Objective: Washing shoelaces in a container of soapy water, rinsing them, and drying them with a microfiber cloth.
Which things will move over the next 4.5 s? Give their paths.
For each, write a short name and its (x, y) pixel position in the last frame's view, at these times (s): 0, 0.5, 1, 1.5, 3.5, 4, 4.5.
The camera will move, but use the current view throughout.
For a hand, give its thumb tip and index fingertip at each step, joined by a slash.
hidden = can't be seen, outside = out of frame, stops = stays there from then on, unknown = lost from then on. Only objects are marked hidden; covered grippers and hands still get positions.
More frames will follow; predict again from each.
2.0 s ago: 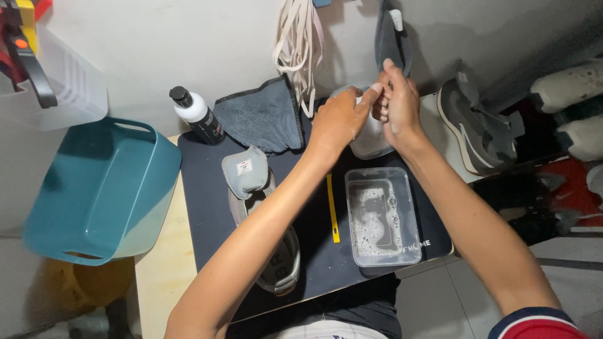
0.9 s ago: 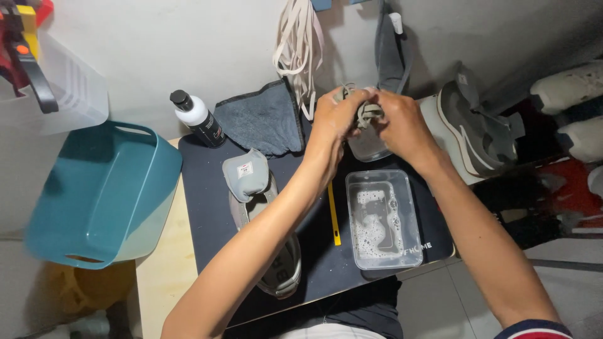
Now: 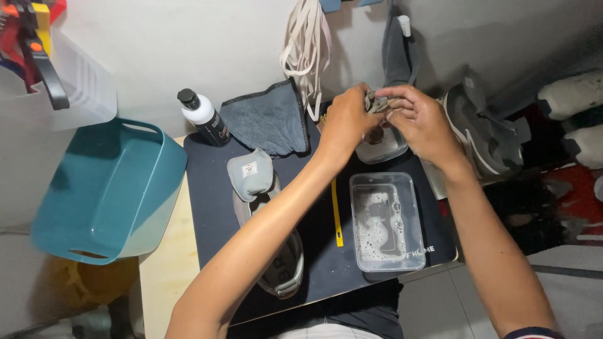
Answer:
olive-grey shoelace: (375, 103) (384, 104) (394, 89) (396, 88) (480, 47) (424, 57) (329, 61)
olive-grey shoelace: (377, 105) (388, 104) (397, 89) (398, 85) (510, 32) (420, 68) (322, 134)
left hand: (385, 119)/(370, 101) (371, 82)/(369, 89) (361, 96)/(355, 98) (347, 106)/(348, 104) (274, 98)/(296, 89) (355, 85)/(344, 35) (295, 63)/(297, 81)
right hand: (388, 114)/(378, 89) (416, 88)/(417, 78) (450, 62)/(453, 52) (464, 39)/(465, 26) unknown

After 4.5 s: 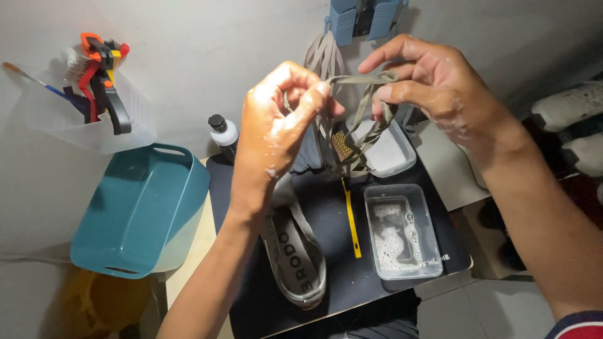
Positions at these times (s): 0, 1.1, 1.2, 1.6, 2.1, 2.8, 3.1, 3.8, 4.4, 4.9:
olive-grey shoelace: (351, 83) hidden hidden (13, 329) outside hidden hidden (249, 209) (333, 233) (328, 224)
olive-grey shoelace: (366, 132) (330, 185) (319, 189) (276, 173) (227, 241) (269, 216) (248, 228) stops
right hand: (380, 92)/(364, 74) (341, 143)/(335, 155) (331, 136)/(325, 148) (315, 108)/(304, 116) (294, 200)/(283, 179) (267, 168)/(264, 161) (261, 174)/(254, 160) (288, 278)/(282, 247) (369, 266)/(368, 229) (403, 221)/(387, 177)

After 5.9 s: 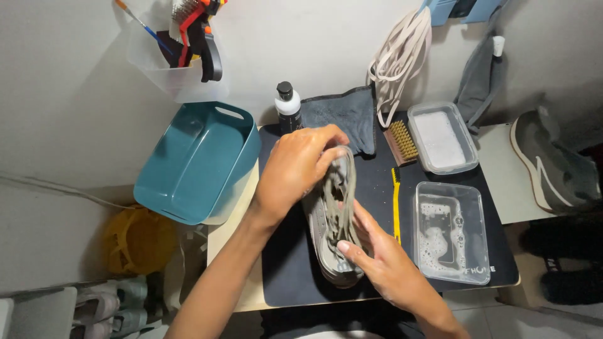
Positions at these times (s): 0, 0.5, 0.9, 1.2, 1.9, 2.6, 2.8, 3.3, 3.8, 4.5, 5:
olive-grey shoelace: (341, 193) (357, 157) stops
grey and yellow microfiber cloth: (343, 117) (343, 117) (343, 117) (343, 117) (343, 117) (343, 117) (343, 117) (343, 117) (343, 117) (364, 124) (401, 138)
large clear container of soapy water: (451, 233) (451, 233) (451, 233) (451, 233) (468, 225) (474, 214) (473, 214) (488, 217) stops
left hand: (342, 149)/(340, 146) (317, 153)/(326, 144) (335, 169)/(338, 154) (346, 167)/(344, 150) (448, 167)/(458, 154) (411, 151)/(421, 153) (407, 152)/(419, 154) (422, 152)/(431, 133) (355, 135)/(358, 119) (360, 140)/(345, 102) (431, 181)/(422, 106)
right hand: (341, 245)/(347, 198) (372, 168)/(375, 141) (355, 150)/(375, 136) (380, 158)/(388, 144) (426, 261)/(506, 220) (445, 250)/(522, 213) (444, 251)/(518, 212) (459, 237)/(511, 204) (381, 149)/(375, 152) (393, 123)/(376, 121) (427, 139)/(378, 134)

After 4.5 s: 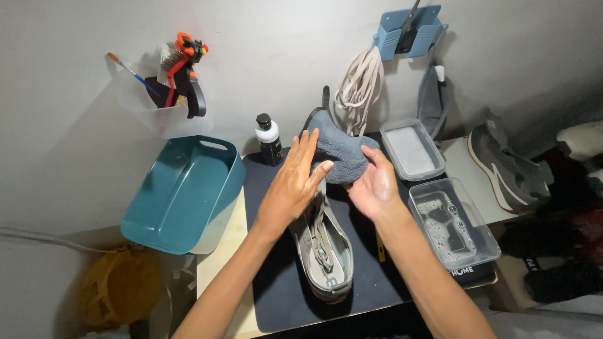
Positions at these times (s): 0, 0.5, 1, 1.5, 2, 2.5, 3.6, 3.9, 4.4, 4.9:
grey and yellow microfiber cloth: (337, 149) (369, 158) (389, 163) (371, 178) (352, 168) (337, 178) (338, 209) (408, 197) (363, 195) (370, 207)
left hand: (333, 163)/(317, 131) (398, 194)/(382, 129) (383, 225)/(384, 161) (282, 202)/(324, 150) (269, 212)/(303, 164) (256, 197)/(293, 145) (339, 176)/(344, 144) (259, 161)/(306, 124) (268, 186)/(319, 136) (283, 198)/(314, 152)
right hand: (362, 146)/(348, 145) (391, 157)/(349, 156) (425, 172)/(387, 159) (408, 181)/(369, 164) (359, 194)/(349, 190) (335, 215)/(332, 185) (375, 254)/(342, 221) (425, 210)/(415, 185) (373, 209)/(357, 198) (365, 201)/(353, 180)

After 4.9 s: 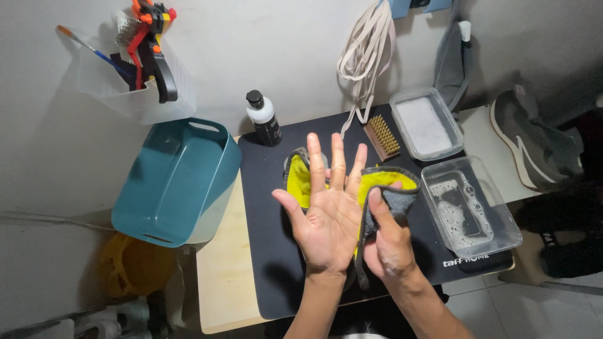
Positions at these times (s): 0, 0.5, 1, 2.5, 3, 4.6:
grey and yellow microfiber cloth: (377, 196) (394, 168) (367, 198) (392, 163) (364, 173) (360, 152)
left hand: (275, 193)/(311, 135) (245, 205)/(298, 148) (272, 199)/(319, 149) (391, 246)/(357, 171) (360, 199)/(371, 181) (237, 179)/(287, 136)
right hand: (371, 189)/(358, 164) (443, 155)/(402, 133) (389, 186)/(347, 189) (448, 153)/(389, 125) (374, 184)/(343, 166) (365, 184)/(365, 164)

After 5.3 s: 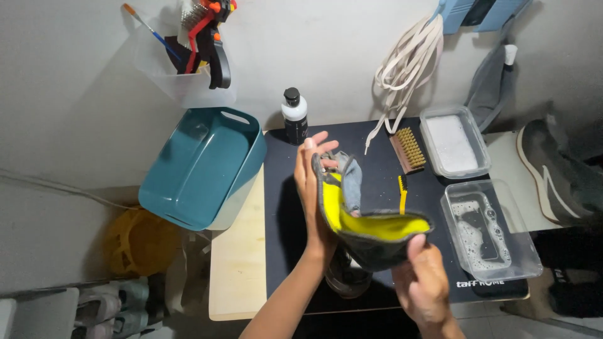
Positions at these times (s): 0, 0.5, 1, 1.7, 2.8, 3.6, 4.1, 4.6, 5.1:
grey and yellow microfiber cloth: (363, 218) (391, 211) (431, 187) (427, 184) (345, 194) (322, 220) (323, 214) (354, 199) (322, 179)
left hand: (304, 144)/(327, 136) (374, 160)/(381, 143) (367, 181)/(405, 143) (375, 196)/(349, 131) (345, 202)/(345, 180) (349, 215)/(328, 186) (324, 205)/(333, 190) (377, 219)/(345, 174) (336, 175)/(336, 165)
right hand: (410, 234)/(368, 216) (393, 231)/(370, 229) (442, 219)/(424, 195) (484, 202)/(447, 167) (429, 186)/(374, 109) (315, 172)/(357, 119) (324, 195)/(335, 148) (332, 212)/(343, 154) (335, 194)/(320, 159)

